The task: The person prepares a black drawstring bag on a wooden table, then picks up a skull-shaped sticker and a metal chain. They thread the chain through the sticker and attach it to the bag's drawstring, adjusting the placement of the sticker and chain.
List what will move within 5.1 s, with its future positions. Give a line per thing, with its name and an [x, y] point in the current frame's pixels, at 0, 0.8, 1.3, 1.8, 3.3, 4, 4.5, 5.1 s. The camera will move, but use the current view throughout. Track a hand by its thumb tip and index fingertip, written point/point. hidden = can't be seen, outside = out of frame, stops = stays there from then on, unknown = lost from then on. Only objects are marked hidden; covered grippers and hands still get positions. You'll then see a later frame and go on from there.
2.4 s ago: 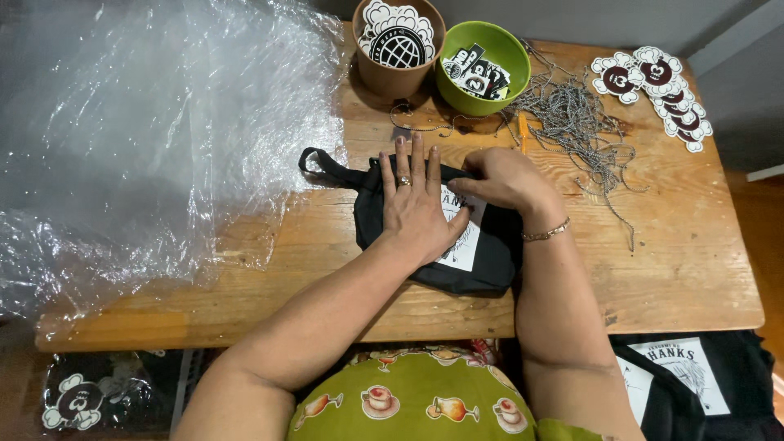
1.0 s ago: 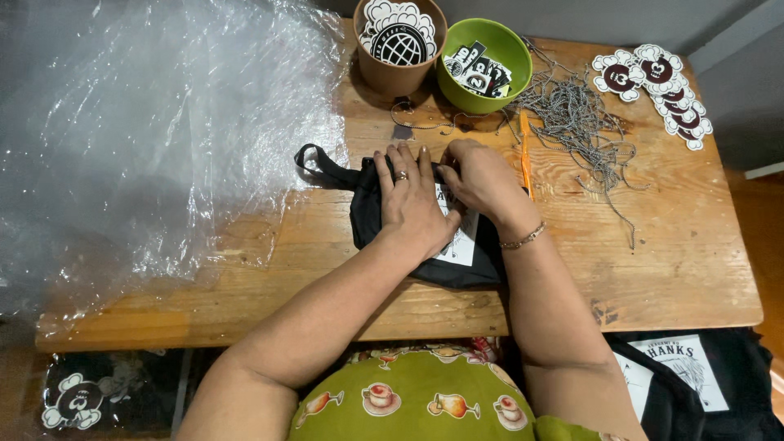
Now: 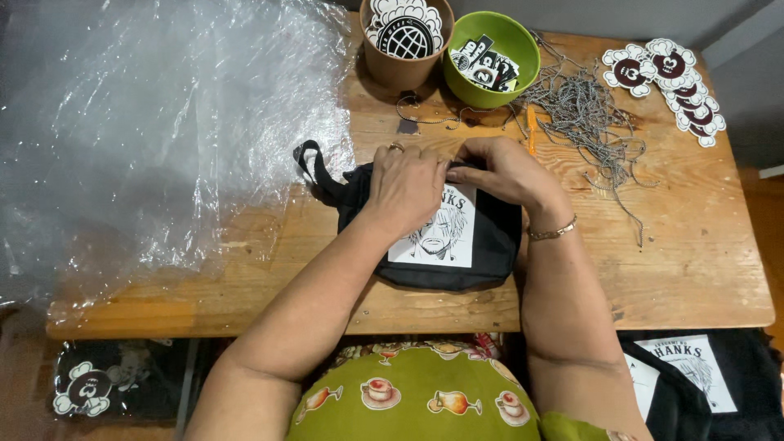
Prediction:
black pouch with white print: [430, 227] [418, 214] [412, 220] [413, 224] [404, 213] stops
left hand: [446, 164]/[430, 170] [439, 156]/[426, 165] [436, 158]/[425, 161] [441, 155]/[436, 156] [429, 144]/[410, 148] stops
right hand: [448, 176]/[452, 171] [458, 156]/[461, 143] [445, 163]/[448, 154] [442, 168]/[446, 157] [416, 197]/[430, 158] [404, 204]/[426, 160] [430, 237]/[465, 201] [438, 213]/[463, 189]

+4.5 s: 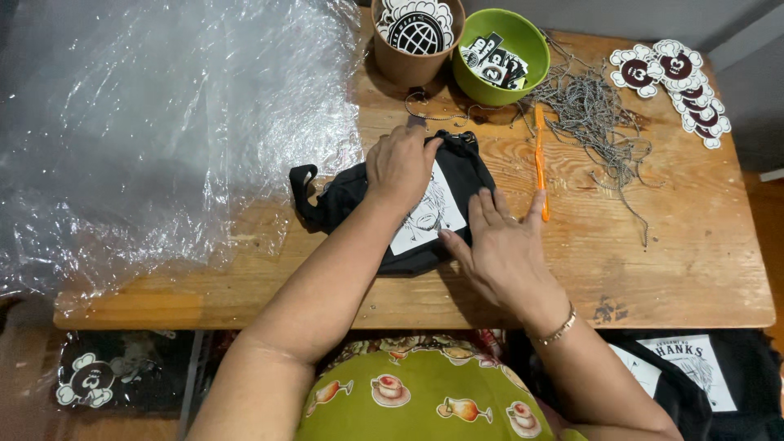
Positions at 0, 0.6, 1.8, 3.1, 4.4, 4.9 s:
black pouch with white print: [412, 208] [411, 208] [416, 212] [423, 220] stops
left hand: [437, 139]/[420, 144] [439, 143]/[422, 140] [455, 171]/[447, 160] [459, 153]/[455, 141] [462, 154]/[461, 153] [461, 156]/[465, 135]
right hand: [437, 233]/[471, 198] [445, 209]/[470, 186] [466, 158]/[467, 137] [472, 161]/[469, 145] [474, 160]/[473, 155] [474, 159]/[473, 155]

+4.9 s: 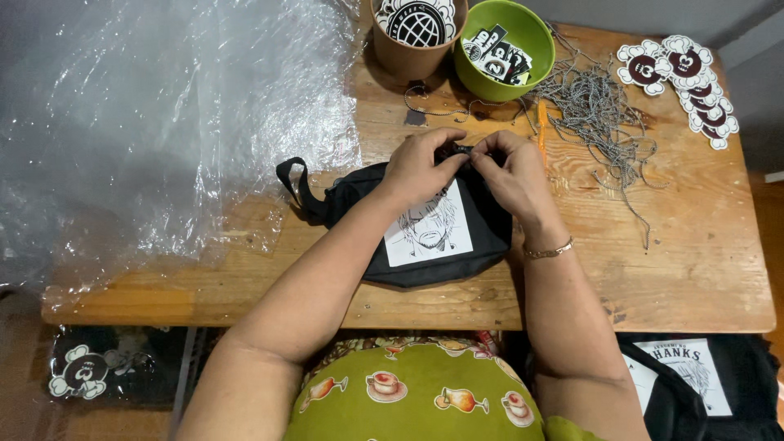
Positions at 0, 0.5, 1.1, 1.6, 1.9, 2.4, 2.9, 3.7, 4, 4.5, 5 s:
left hand: [462, 153]/[466, 131] [455, 169]/[462, 138] [455, 167]/[444, 128] [459, 171]/[451, 135] [458, 170]/[453, 132] [453, 176]/[456, 128] [464, 165]/[473, 147] [470, 169]/[471, 156] [471, 166]/[469, 158] [467, 167]/[461, 161] [461, 170]/[454, 167]
right hand: [475, 157]/[474, 152] [477, 156]/[475, 144] [468, 173]/[469, 162] [471, 174]/[476, 169] [472, 173]/[476, 167] [476, 175]/[483, 174] [474, 169]/[476, 160] [478, 161]/[477, 158] [481, 168]/[476, 161] [473, 173]/[469, 158] [474, 179]/[473, 167]

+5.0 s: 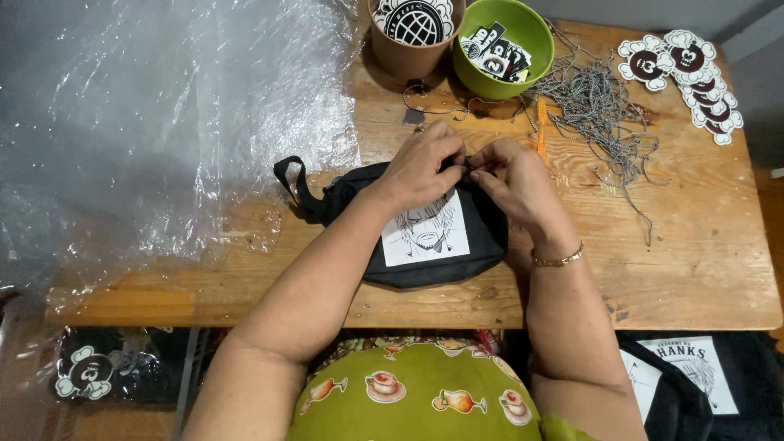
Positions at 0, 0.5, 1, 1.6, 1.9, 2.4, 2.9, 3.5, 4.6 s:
left hand: [460, 169]/[453, 166] [463, 160]/[460, 158] [465, 163]/[458, 156] [435, 172]/[427, 168] [403, 173]/[408, 167] [488, 174]/[461, 138] [477, 160]/[455, 129] [478, 160]/[459, 138] [457, 148]/[450, 131]
right hand: [473, 178]/[472, 166] [473, 165]/[474, 163] [473, 157]/[479, 156] [477, 165]/[485, 161] [479, 161]/[489, 159] [479, 168]/[485, 155] [473, 161]/[475, 142] [483, 147]/[488, 141] [489, 95]/[482, 93]

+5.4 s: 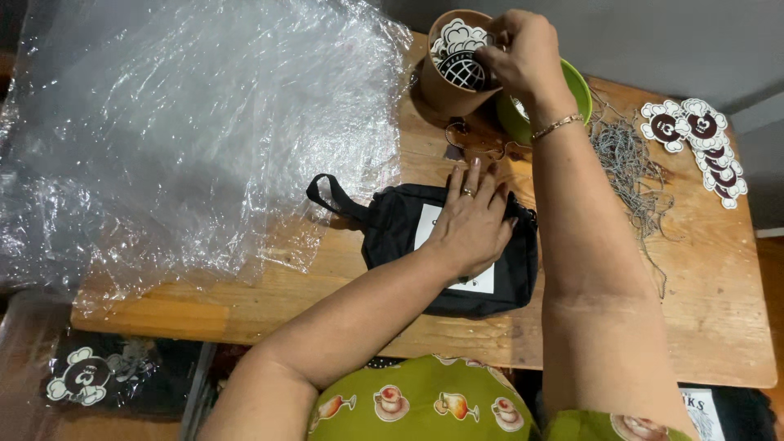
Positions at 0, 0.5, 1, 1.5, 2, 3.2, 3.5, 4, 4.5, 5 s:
skull-and-crossbones sticker: hidden hidden hidden [475, 54] [482, 52] [494, 213] [491, 218] [484, 225] stops
round black globe sticker: [464, 71] [477, 61] [479, 59] [467, 74] stops
long orange tool: [614, 204] [614, 204] [614, 204] [614, 204] [614, 204] [614, 204] [614, 204] [614, 204] [614, 204] [575, 214]
left hand: [514, 222]/[505, 186] [512, 224]/[500, 195] [512, 225]/[498, 199] [512, 226]/[501, 194] [515, 223]/[502, 193] [500, 198]/[504, 174] [494, 190]/[491, 178] [491, 201]/[484, 198] stops
right hand: [478, 50]/[486, 32] [492, 47]/[489, 29] [494, 44]/[494, 36] [491, 71]/[491, 50] [510, 32]/[510, 36] [507, 197]/[510, 174] [512, 205]/[511, 197] [507, 221]/[509, 205] [584, 178]/[586, 169] [568, 188]/[571, 190]

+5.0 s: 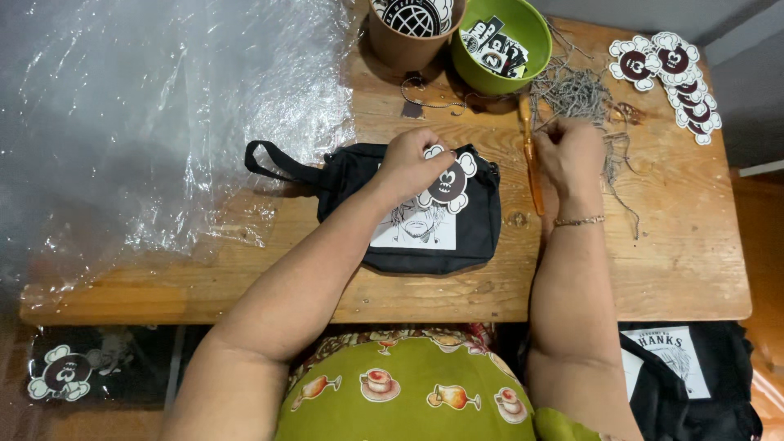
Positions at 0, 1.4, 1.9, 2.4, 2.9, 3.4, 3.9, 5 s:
skull-and-crossbones sticker: [447, 180] [455, 177] [451, 190] [452, 197] [454, 198] [454, 196] [456, 172] [464, 155]
small metal chain: hidden [482, 170] [468, 149] [452, 162] [463, 147] [451, 159] [513, 137] [469, 139]
long orange tool: [532, 157] [506, 167] [506, 167] [506, 167] [506, 167] [506, 167] [506, 167] hidden
left hand: [450, 158]/[448, 154] [461, 144]/[459, 158] [463, 157]/[455, 164] [460, 171]/[456, 169] [468, 171]/[454, 172] [467, 175]/[452, 171] [464, 156]/[461, 128] [465, 148]/[466, 125]
right hand: [537, 138]/[541, 139] [485, 182]/[485, 187] [480, 151]/[479, 145] [456, 161]/[459, 157] [465, 157]/[463, 163] [457, 168]/[457, 160] [514, 140]/[519, 127] [480, 147]/[479, 147]

